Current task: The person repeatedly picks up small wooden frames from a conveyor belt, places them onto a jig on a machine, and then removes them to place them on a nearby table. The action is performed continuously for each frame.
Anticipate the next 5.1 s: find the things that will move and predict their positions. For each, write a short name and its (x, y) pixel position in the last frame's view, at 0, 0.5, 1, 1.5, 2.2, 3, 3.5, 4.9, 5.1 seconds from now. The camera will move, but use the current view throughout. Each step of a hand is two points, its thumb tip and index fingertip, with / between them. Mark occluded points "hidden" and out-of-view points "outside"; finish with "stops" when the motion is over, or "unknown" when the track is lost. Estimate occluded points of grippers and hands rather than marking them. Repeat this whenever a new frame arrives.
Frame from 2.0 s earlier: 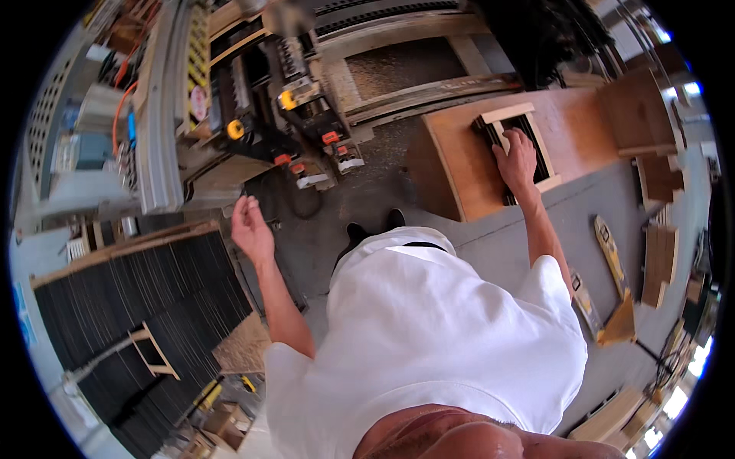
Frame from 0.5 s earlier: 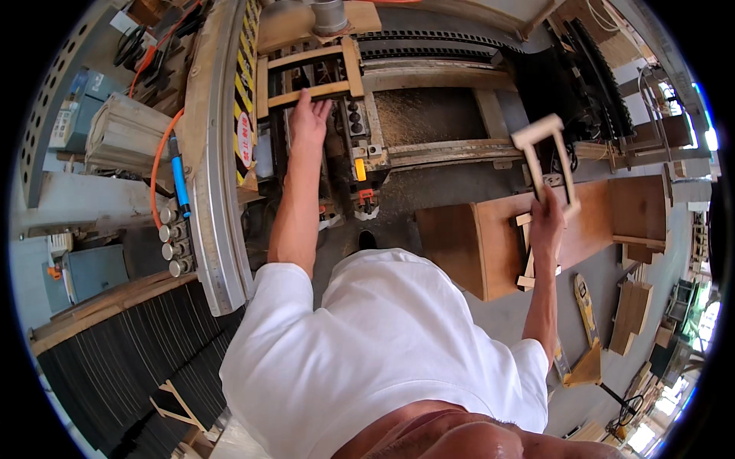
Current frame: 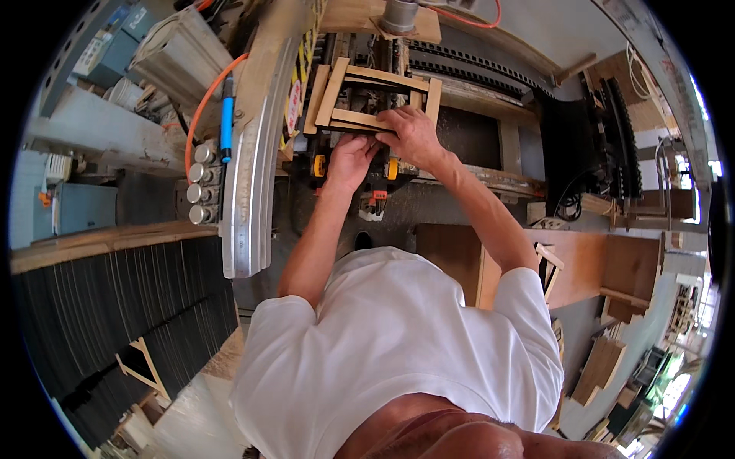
small wooden frame: (362, 107) (365, 163) (364, 225) (324, 242) (316, 246) (327, 252) (311, 261) (140, 361) (136, 361)
small wooden frame: (379, 101) (370, 71) (353, 63) (356, 53) (354, 52) (348, 52) (350, 51) (362, 55) (362, 55)
left hand: (363, 138)/(364, 128) (354, 187)/(356, 173) (345, 256)/(342, 243) (316, 265)/(315, 255) (311, 262)/(310, 256) (325, 262)/(324, 258) (313, 275)/(308, 270) (138, 380)/(141, 373) (134, 374)/(136, 372)
right hand: (387, 132)/(386, 119) (376, 93)/(375, 82) (354, 84)/(349, 73) (358, 74)/(352, 64) (358, 71)/(347, 60) (359, 67)/(347, 60) (358, 67)/(347, 61) (331, 284)/(326, 276) (345, 285)/(341, 277)

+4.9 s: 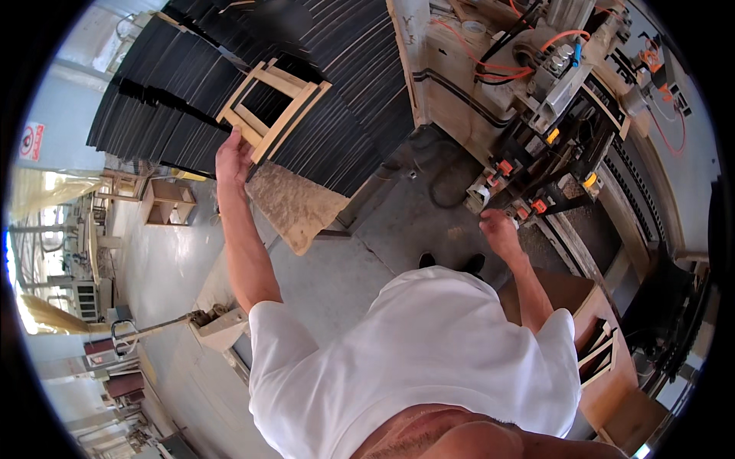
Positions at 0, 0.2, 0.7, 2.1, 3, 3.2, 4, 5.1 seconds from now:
small wooden frame: (273, 111) (275, 104) (289, 100) stops
small wooden frame: (602, 106) (602, 106) (602, 106) (599, 103) (588, 140) (579, 164) (522, 195) (497, 196)
small wooden frame: (597, 353) (597, 353) (597, 353) (649, 281) (610, 126) (610, 114) (605, 103) (606, 103)
left hand: (235, 129)/(244, 130) (245, 117)/(243, 122) (309, 104)/(292, 91) (588, 100)/(582, 104) (575, 147)/(577, 143) (558, 172)/(561, 164) (498, 205)/(501, 199) (480, 202)/(480, 199)
right hand: (485, 225)/(486, 215) (485, 239)/(488, 230) (532, 262)/(535, 254) (620, 302)/(627, 300) (600, 149)/(604, 142) (598, 132)/(601, 124) (596, 120)/(597, 113) (595, 115)/(597, 108)

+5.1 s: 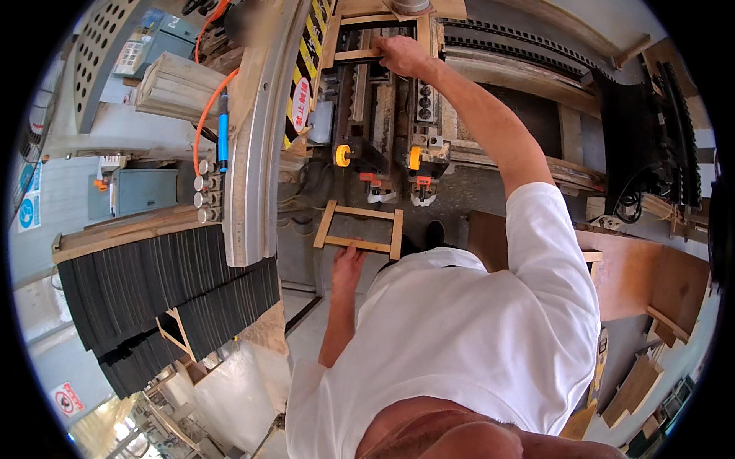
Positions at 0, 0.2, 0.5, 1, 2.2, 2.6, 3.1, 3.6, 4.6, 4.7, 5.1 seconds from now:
small wooden frame: (359, 229) (361, 226) (360, 229) (338, 238) (175, 321) (167, 331) (171, 336) stops
small wooden frame: (377, 39) (376, 40) (373, 40) (372, 36) (378, 48) (378, 48) (378, 48) (378, 48) (380, 47) (384, 60) (373, 97)
small wooden frame: (569, 294) (569, 294) (569, 294) (569, 294) (569, 294) (569, 294) (569, 294) (573, 290) (498, 135) (462, 105) (371, 88)
left hand: (351, 245)/(353, 239) (355, 241)/(356, 234) (356, 243)/(356, 236) (341, 255)/(337, 246) (172, 333)/(170, 336) (185, 328)/(177, 324) (183, 334)/(169, 331) (366, 229)/(360, 211) (377, 58)/(381, 62) (381, 74)/(387, 75) (386, 118)/(389, 108)
right hand: (383, 59)/(379, 49) (383, 62)/(379, 49) (386, 56)/(377, 51) (385, 59)/(380, 49) (358, 180)/(357, 174) (393, 211)/(392, 206) (508, 232)/(514, 223) (554, 292)/(561, 289) (507, 183)/(511, 166) (480, 151)/(479, 139) (404, 115)/(398, 102)

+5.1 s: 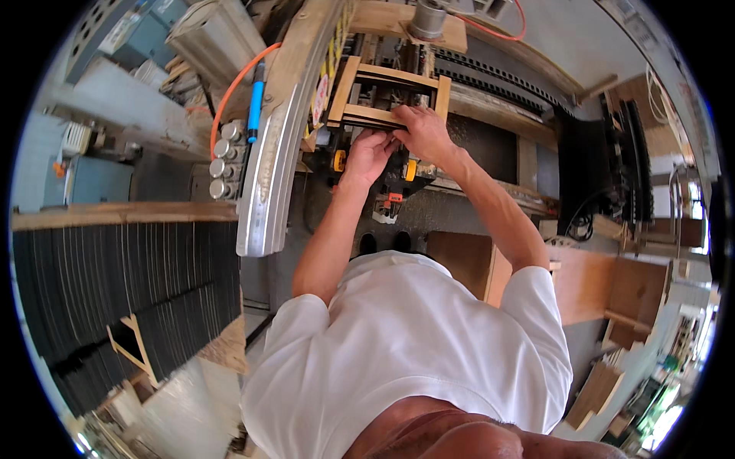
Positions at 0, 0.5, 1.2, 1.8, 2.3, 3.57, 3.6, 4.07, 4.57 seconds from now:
small wooden frame: (379, 108) (370, 175) (331, 234) (326, 241) (348, 232) (192, 383) (183, 392) (126, 353) (130, 349)
small wooden frame: (389, 98) (388, 62) (387, 54) (385, 54) (386, 57) (383, 45) (379, 48) (390, 57) (390, 57)
left hand: (384, 130)/(387, 121) (356, 202)/(356, 187) (319, 257)/(320, 246) (316, 257)/(317, 250) (332, 248)/(333, 242) (206, 387)/(195, 376) (196, 395)/(187, 384) (125, 355)/(131, 351) (197, 351)/(189, 354)
right hand: (402, 129)/(400, 117) (393, 86)/(385, 76) (389, 75)/(386, 65) (388, 74)/(384, 66) (386, 76)/(379, 67) (386, 61)/(389, 52) (383, 61)/(387, 52) (337, 190)/(337, 183) (447, 244)/(455, 234)

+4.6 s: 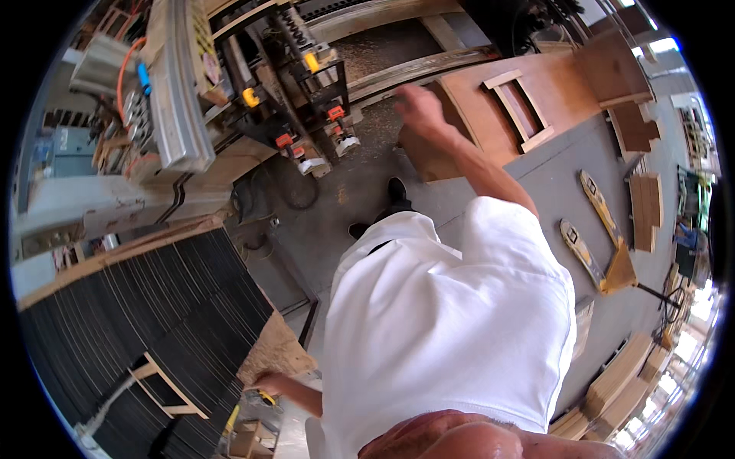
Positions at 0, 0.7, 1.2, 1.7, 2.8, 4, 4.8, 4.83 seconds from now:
small wooden frame: (243, 11) (243, 11) (243, 11) (245, 12) (274, 60) (278, 162) (286, 194) (282, 196)
small wooden frame: (518, 111) (529, 70) (490, 25) (432, 1) (243, 2) (240, 6) stops
left hand: (261, 375)/(256, 382) (299, 216)/(300, 216) (268, 72)/(272, 74) (235, 28)/(245, 35) (272, 86)/(272, 78) (285, 198)/(280, 192) (294, 218)/(289, 218) (292, 221)/(287, 220)
right hand: (397, 105)/(398, 93) (516, 95)/(518, 90) (479, 71)/(479, 60) (449, 60)/(446, 45) (270, 25)/(261, 20) (253, 25)/(242, 26) (254, 26)/(246, 21) (254, 26)/(246, 20)

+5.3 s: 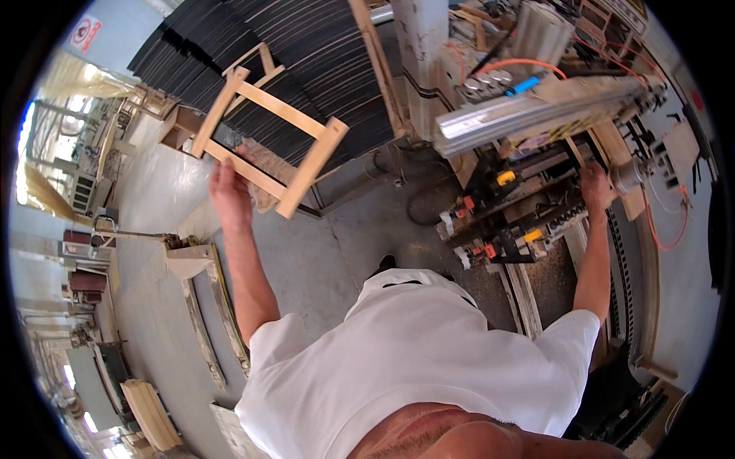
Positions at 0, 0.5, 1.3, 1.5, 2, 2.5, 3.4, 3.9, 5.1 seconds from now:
small wooden frame: (269, 140) (256, 72) (247, 78) stops
small wooden frame: (588, 158) (591, 165) (591, 165) (591, 165) (591, 165) (591, 165) (570, 187) (547, 197) (420, 204)
small wooden frame: (483, 419) (483, 419) (483, 419) (483, 419) (480, 418) (523, 410) (584, 182) (597, 169) (594, 163)
left hand: (228, 159)/(234, 147) (226, 77)/(233, 85) (267, 90)/(255, 66) (284, 89)/(274, 73) (463, 237)/(471, 225) (557, 172)/(552, 175) (545, 191)/(550, 188) (517, 201)/(523, 196) (393, 210)/(398, 206)
right hand: (584, 169)/(590, 164) (522, 189)/(527, 186) (513, 297)/(517, 296) (512, 371)/(524, 374) (463, 409)/(473, 412) (495, 410)/(507, 411) (563, 212)/(567, 201) (579, 189)/(581, 179) (579, 178)/(584, 170)

